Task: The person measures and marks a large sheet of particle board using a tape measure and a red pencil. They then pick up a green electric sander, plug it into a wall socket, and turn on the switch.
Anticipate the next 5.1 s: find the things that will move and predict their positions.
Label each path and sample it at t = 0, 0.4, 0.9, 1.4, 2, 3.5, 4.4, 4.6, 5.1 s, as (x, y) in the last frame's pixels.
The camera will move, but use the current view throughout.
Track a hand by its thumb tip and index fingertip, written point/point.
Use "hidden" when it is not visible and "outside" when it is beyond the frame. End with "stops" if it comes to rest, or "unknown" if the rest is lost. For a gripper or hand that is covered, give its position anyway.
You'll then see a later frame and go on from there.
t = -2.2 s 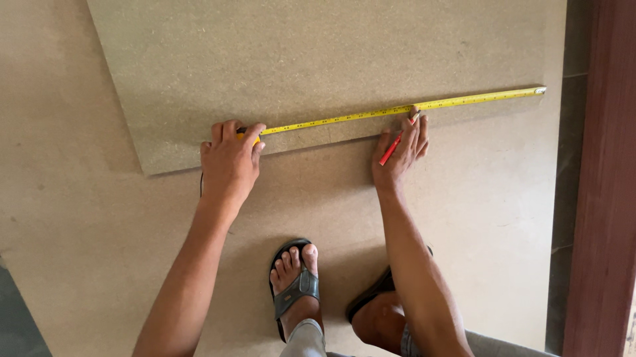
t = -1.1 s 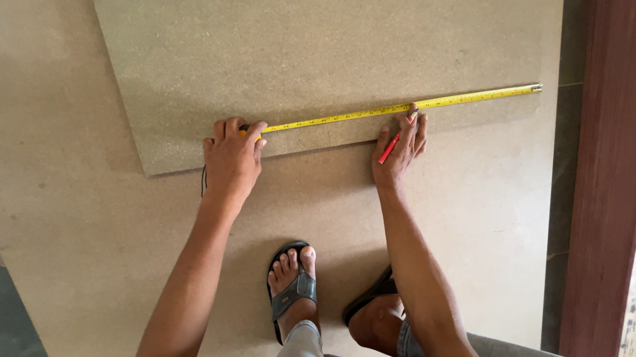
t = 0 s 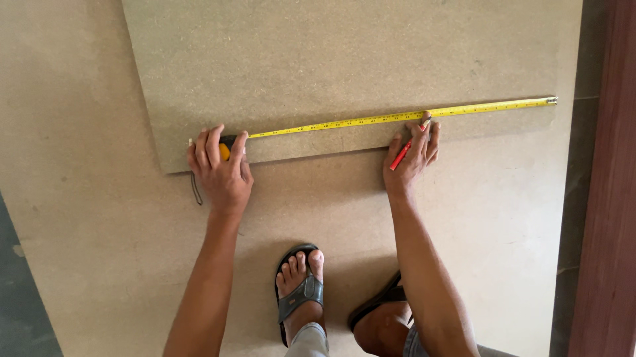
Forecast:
yellow and black tape measure: (226, 149) (225, 151) (227, 156) (230, 164) (233, 168) (230, 186) (237, 179) stops
red pencil: (406, 150) (406, 153) (405, 158) (405, 163) (404, 173) (399, 173) (407, 183) stops
left hand: (243, 151)/(244, 133) (241, 152)/(243, 134) (243, 160)/(245, 141) (243, 175)/(247, 148) (244, 180)/(250, 154) (242, 196)/(246, 170) (248, 192)/(255, 165) stops
right hand: (398, 135)/(409, 123) (398, 141)/(408, 129) (398, 145)/(408, 133) (398, 151)/(407, 140) (397, 160)/(406, 150) (390, 162)/(399, 150) (399, 170)/(409, 160) stops

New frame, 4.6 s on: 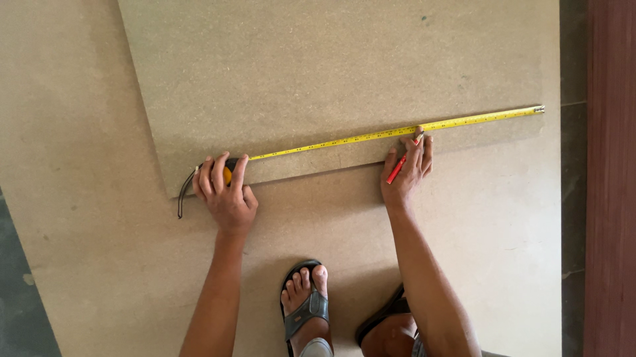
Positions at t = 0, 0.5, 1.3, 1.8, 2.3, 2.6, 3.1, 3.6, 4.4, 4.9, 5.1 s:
yellow and black tape measure: (228, 173) (228, 171) (225, 167) (225, 161) (227, 143) (226, 139) (214, 144) (230, 154) (223, 153) (224, 140) (226, 135)
red pencil: (401, 163) (402, 162) (399, 159) (402, 156) (409, 162) (409, 162) (398, 154) (399, 155) (397, 149) (397, 138) (397, 137)
left hand: (239, 184)/(244, 157) (241, 182)/(245, 156) (238, 177)/(242, 153) (238, 173)/(241, 148) (248, 159)/(253, 133) (246, 153)/(255, 130) (234, 158)/(241, 133) (237, 169)/(240, 145) (236, 167)/(239, 143) (240, 152)/(240, 126) (240, 146)/(242, 121)
right hand: (394, 149)/(403, 139) (394, 150)/(404, 139) (391, 146)/(401, 135) (394, 143)/(404, 133) (404, 147)/(417, 137) (406, 147)/(418, 137) (392, 139)/(403, 129) (391, 141)/(401, 130) (389, 135)/(399, 124) (391, 123)/(402, 112) (389, 125)/(400, 114)

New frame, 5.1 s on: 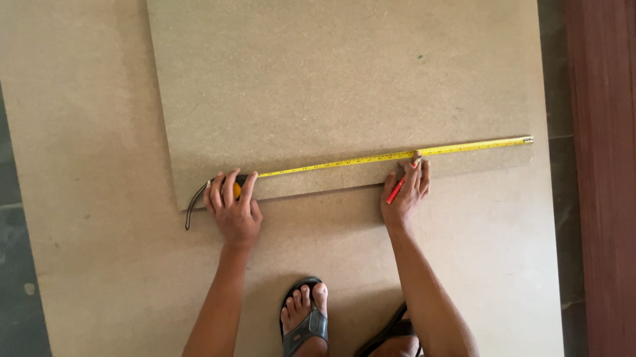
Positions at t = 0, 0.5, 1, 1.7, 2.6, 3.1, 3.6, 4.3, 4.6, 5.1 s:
yellow and black tape measure: (237, 187) (247, 163) (283, 189) (333, 238) (393, 249) stops
red pencil: (400, 184) (405, 188) (411, 204) (350, 217) (522, 150) (378, 194) (419, 65) (477, 64) (467, 130) (459, 137)
small particle board sheet: (343, 87) (343, 87) (343, 87) (343, 87) (363, 52) (321, 28) (276, 36) (290, 28) (315, 33) (324, 29)
left hand: (250, 197)/(254, 174) (242, 172)/(250, 142) (278, 190)/(272, 155) (324, 237)/(333, 231) (323, 175)/(287, 156) (293, 138)/(260, 119) (280, 145)/(247, 130) (283, 148)/(254, 131) (264, 144)/(245, 129) (256, 140)/(233, 132)
right hand: (392, 174)/(402, 163) (398, 174)/(417, 164) (408, 189)/(427, 184) (339, 211)/(348, 192) (508, 136)/(533, 135) (376, 185)/(378, 174) (414, 46)/(425, 30) (448, 63)/(479, 44) (440, 127)/(472, 107) (425, 145)/(461, 122)

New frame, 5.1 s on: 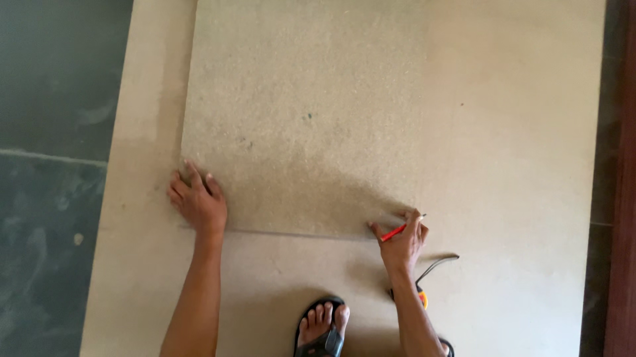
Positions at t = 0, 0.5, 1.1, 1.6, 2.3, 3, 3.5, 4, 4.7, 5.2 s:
red pencil: (399, 229) (369, 269) (374, 242) (391, 229) (386, 265) (390, 293) (379, 279) (378, 271) (382, 247) (389, 244)
small particle board sheet: (303, 109) (278, 113) (273, 101) (281, 105) (291, 160) (289, 165) (287, 156) (282, 151) (278, 127) (292, 117)
left hand: (209, 182)/(188, 168) (174, 196)/(148, 186) (177, 189)/(151, 182) (200, 192)/(173, 180) (204, 210)/(179, 196) (196, 206)/(172, 192) (194, 208)/(170, 193) (190, 211)/(166, 197) (193, 193)/(164, 179) (203, 178)/(176, 163)
right hand: (369, 231)/(402, 216) (347, 263)/(371, 243) (358, 233)/(375, 217) (379, 213)/(394, 202) (377, 250)/(389, 240) (373, 283)/(390, 267) (366, 271)/(383, 257) (357, 270)/(389, 243) (359, 250)/(387, 222) (363, 244)/(395, 217)

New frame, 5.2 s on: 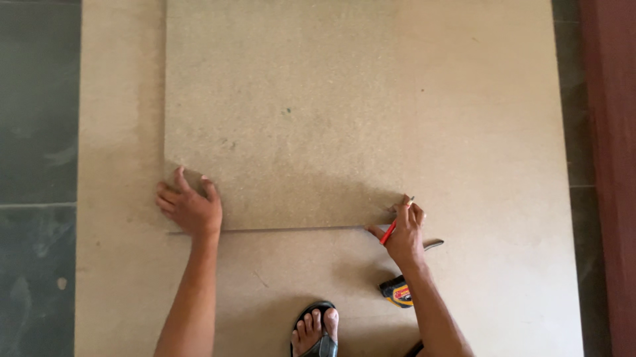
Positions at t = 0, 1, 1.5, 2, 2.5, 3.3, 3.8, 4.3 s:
red pencil: (394, 226) (454, 204) (431, 214) (446, 215) (399, 285) (488, 332) (538, 326) (579, 300)
small particle board sheet: (283, 107) (411, 64) (410, 109) (377, 130) (386, 171) (430, 210) (472, 221) (456, 204)
left hand: (204, 177)/(176, 167) (341, 124)/(341, 114) (264, 75)/(245, 46) (219, 207)/(194, 188) (298, 287)/(294, 284) (283, 235)/(250, 192) (344, 315)/(304, 278) (307, 324)/(279, 307)
right hand: (367, 228)/(398, 199) (444, 193)/(469, 189) (426, 200)/(443, 195) (440, 199)/(457, 189) (395, 273)/(395, 257) (472, 322)/(511, 306) (536, 313)/(533, 313) (569, 286)/(591, 280)

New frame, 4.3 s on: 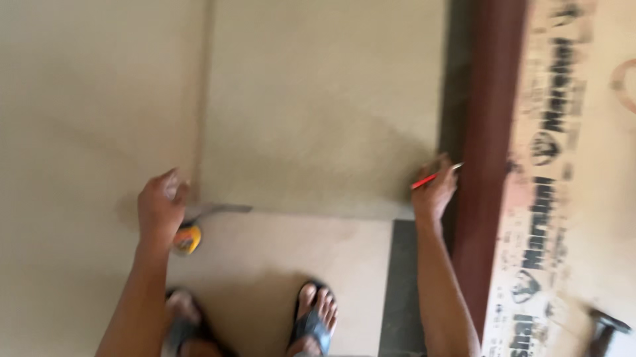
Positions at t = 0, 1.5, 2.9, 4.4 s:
yellow and black tape measure: (186, 237) (199, 200) (187, 197) (192, 198)
red pencil: (431, 178) (390, 238) (319, 223) (324, 224)
small particle board sheet: (320, 99) (233, 138) stops
left hand: (192, 187)/(177, 180) (214, 210)/(216, 194) (210, 210)/(219, 198) (216, 211)/(225, 197)
right hand: (425, 168)/(439, 160) (381, 223)/(384, 219) (304, 222)/(302, 214) (312, 219)/(308, 209)

